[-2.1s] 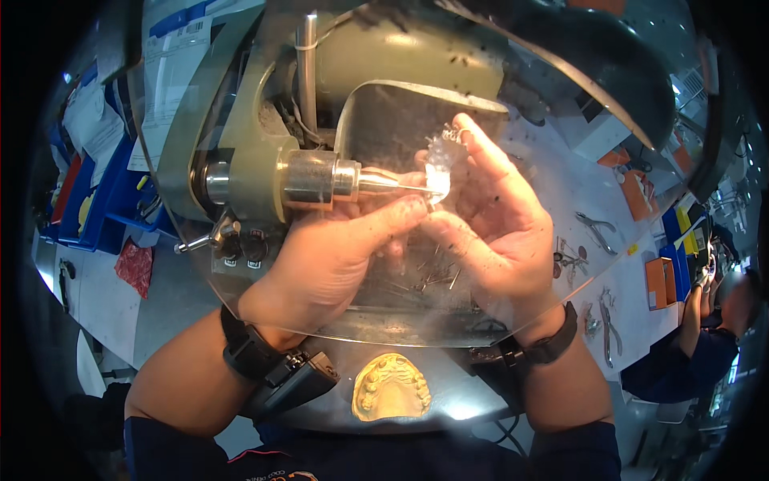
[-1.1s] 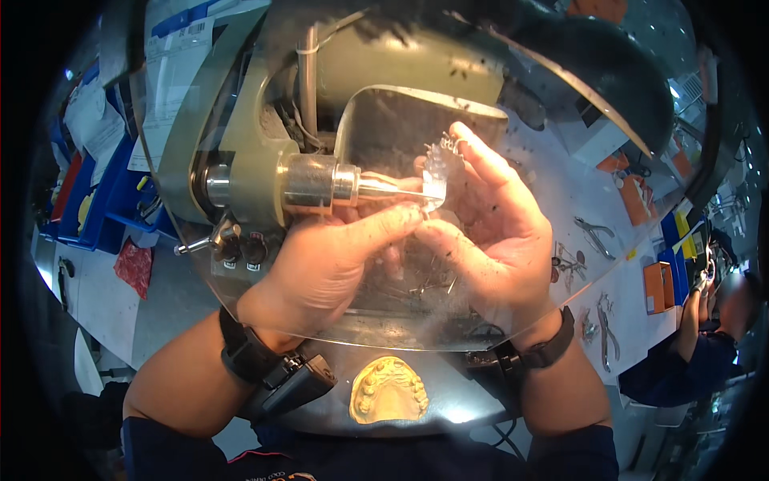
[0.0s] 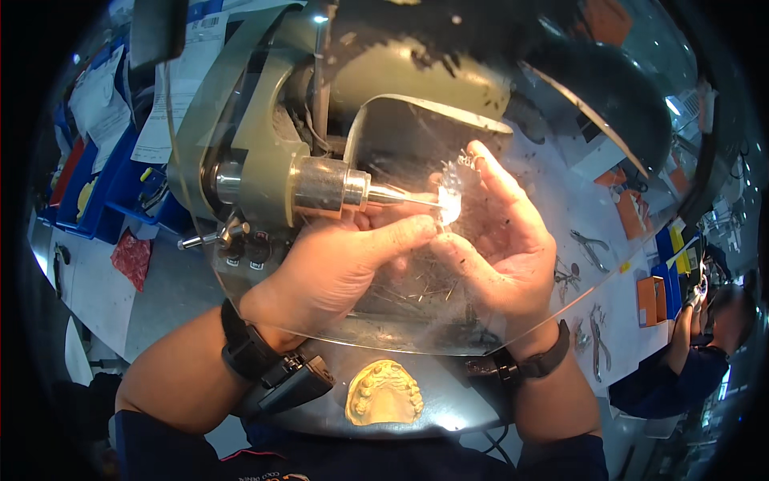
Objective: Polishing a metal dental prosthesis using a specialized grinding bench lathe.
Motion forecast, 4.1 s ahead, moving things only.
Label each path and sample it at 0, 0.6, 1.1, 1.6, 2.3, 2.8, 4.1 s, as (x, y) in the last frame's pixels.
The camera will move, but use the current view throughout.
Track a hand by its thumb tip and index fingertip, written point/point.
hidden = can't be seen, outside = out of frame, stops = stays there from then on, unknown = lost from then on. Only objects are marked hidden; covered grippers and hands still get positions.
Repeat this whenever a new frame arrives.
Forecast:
metal partial denture framework: (452, 190) (449, 181) (447, 184) (451, 195) (457, 205) (451, 206) (451, 208)

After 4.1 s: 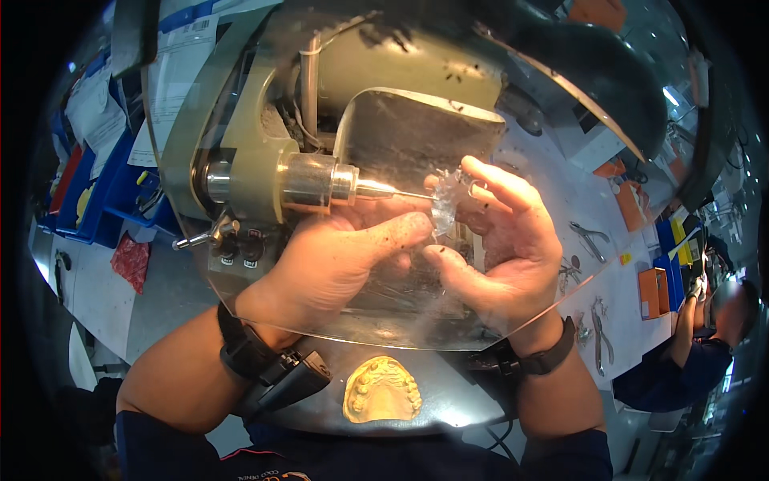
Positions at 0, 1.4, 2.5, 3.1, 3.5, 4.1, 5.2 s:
metal partial denture framework: (447, 201) (444, 199) (431, 187) (429, 185) (424, 177) (433, 196) (425, 194)
left hand: (415, 219)/(433, 208) (410, 224)/(430, 213) (404, 218)/(424, 206) (404, 209)/(420, 201) (400, 207)/(419, 194) (412, 223)/(424, 214) (400, 223)/(420, 212)
right hand: (437, 249)/(469, 157) (436, 257)/(464, 155) (429, 244)/(449, 145) (428, 241)/(449, 141) (423, 232)/(445, 134) (436, 249)/(452, 149) (426, 246)/(442, 144)

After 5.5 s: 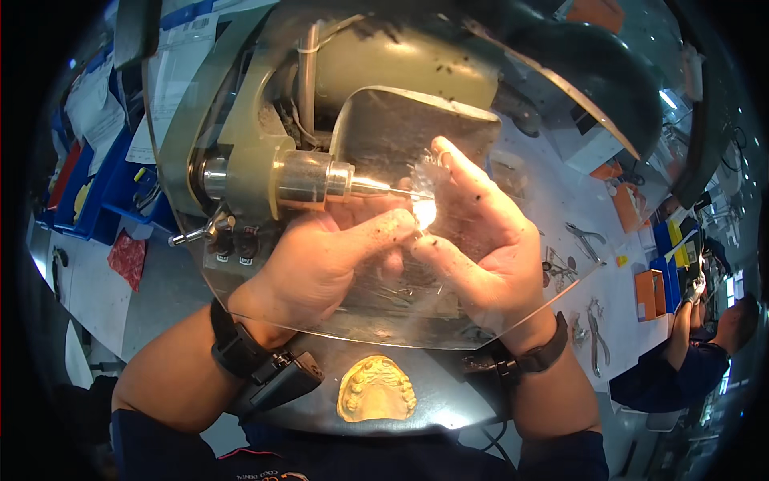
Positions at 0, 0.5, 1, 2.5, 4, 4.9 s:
metal partial denture framework: (424, 191) (429, 201) (421, 189) (427, 191) (435, 203) (434, 201)
left hand: (401, 219)/(420, 211) (403, 229)/(419, 222) (402, 220)/(410, 223) (409, 223)/(426, 218) stops

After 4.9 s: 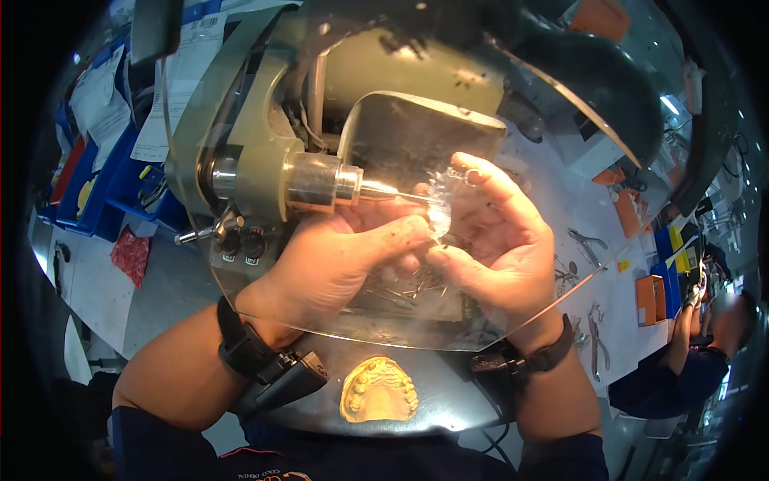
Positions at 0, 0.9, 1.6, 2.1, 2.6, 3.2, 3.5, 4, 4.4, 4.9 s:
left hand: (414, 225)/(431, 218) (412, 226)/(433, 217) (414, 229)/(430, 216) (416, 230)/(431, 218) (418, 231)/(431, 225) (421, 237)/(433, 230) (419, 240)/(433, 235) (418, 238)/(430, 235) (414, 242)/(425, 240) (415, 238)/(426, 230)
right hand: (440, 255)/(456, 159) (434, 253)/(448, 154) (442, 258)/(467, 160) (444, 261)/(464, 164) (443, 265)/(461, 163) (445, 269)/(458, 169) (446, 268)/(456, 168) (444, 267)/(454, 166) (449, 272)/(451, 171) (445, 266)/(457, 169)

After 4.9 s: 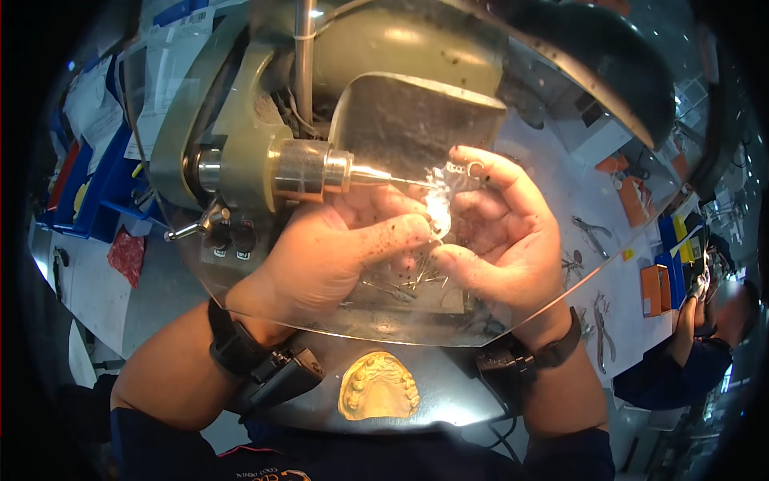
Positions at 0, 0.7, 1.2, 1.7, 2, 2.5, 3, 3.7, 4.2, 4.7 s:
left hand: (415, 225)/(427, 217) (410, 220)/(426, 214) (409, 220)/(424, 214) (410, 223)/(418, 227) (409, 224)/(415, 232) (407, 222)/(413, 233) (407, 225)/(420, 222) (410, 232)/(413, 222) (410, 226)/(416, 220) (408, 233)/(413, 228)
right hand: (447, 254)/(458, 153) (443, 250)/(450, 146) (438, 248)/(453, 145) (437, 250)/(439, 147) (439, 246)/(437, 148) (439, 244)/(432, 151) (436, 254)/(439, 150) (439, 258)/(444, 153) (441, 254)/(449, 146) (440, 263)/(451, 159)

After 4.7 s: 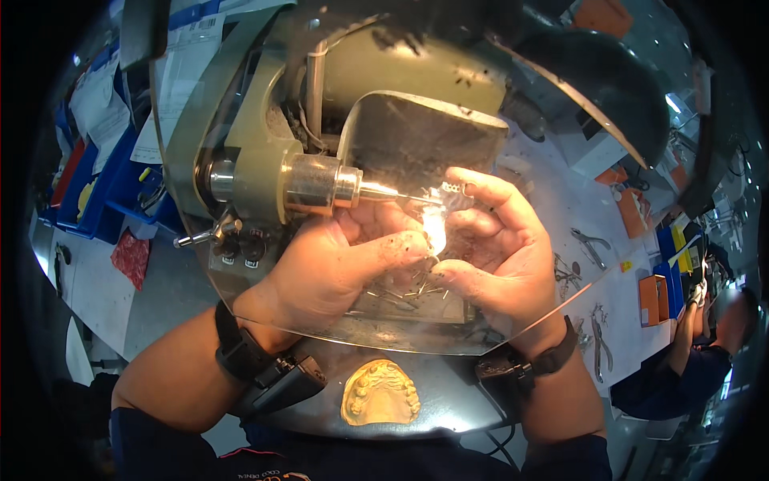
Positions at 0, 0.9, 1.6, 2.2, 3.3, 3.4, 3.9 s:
metal partial denture framework: (436, 218) (451, 215) (453, 212) (452, 212) (452, 213) (447, 210) (440, 212)
left hand: (414, 246)/(419, 241) (416, 218)/(431, 205) (422, 217)/(439, 208) (423, 220)/(444, 211) (419, 218)/(437, 212) stops
right hand: (444, 276)/(456, 176) (440, 269)/(468, 173) (446, 260)/(465, 169) (442, 261)/(464, 172) (443, 261)/(461, 171) (440, 259)/(458, 169) (434, 262)/(453, 172)

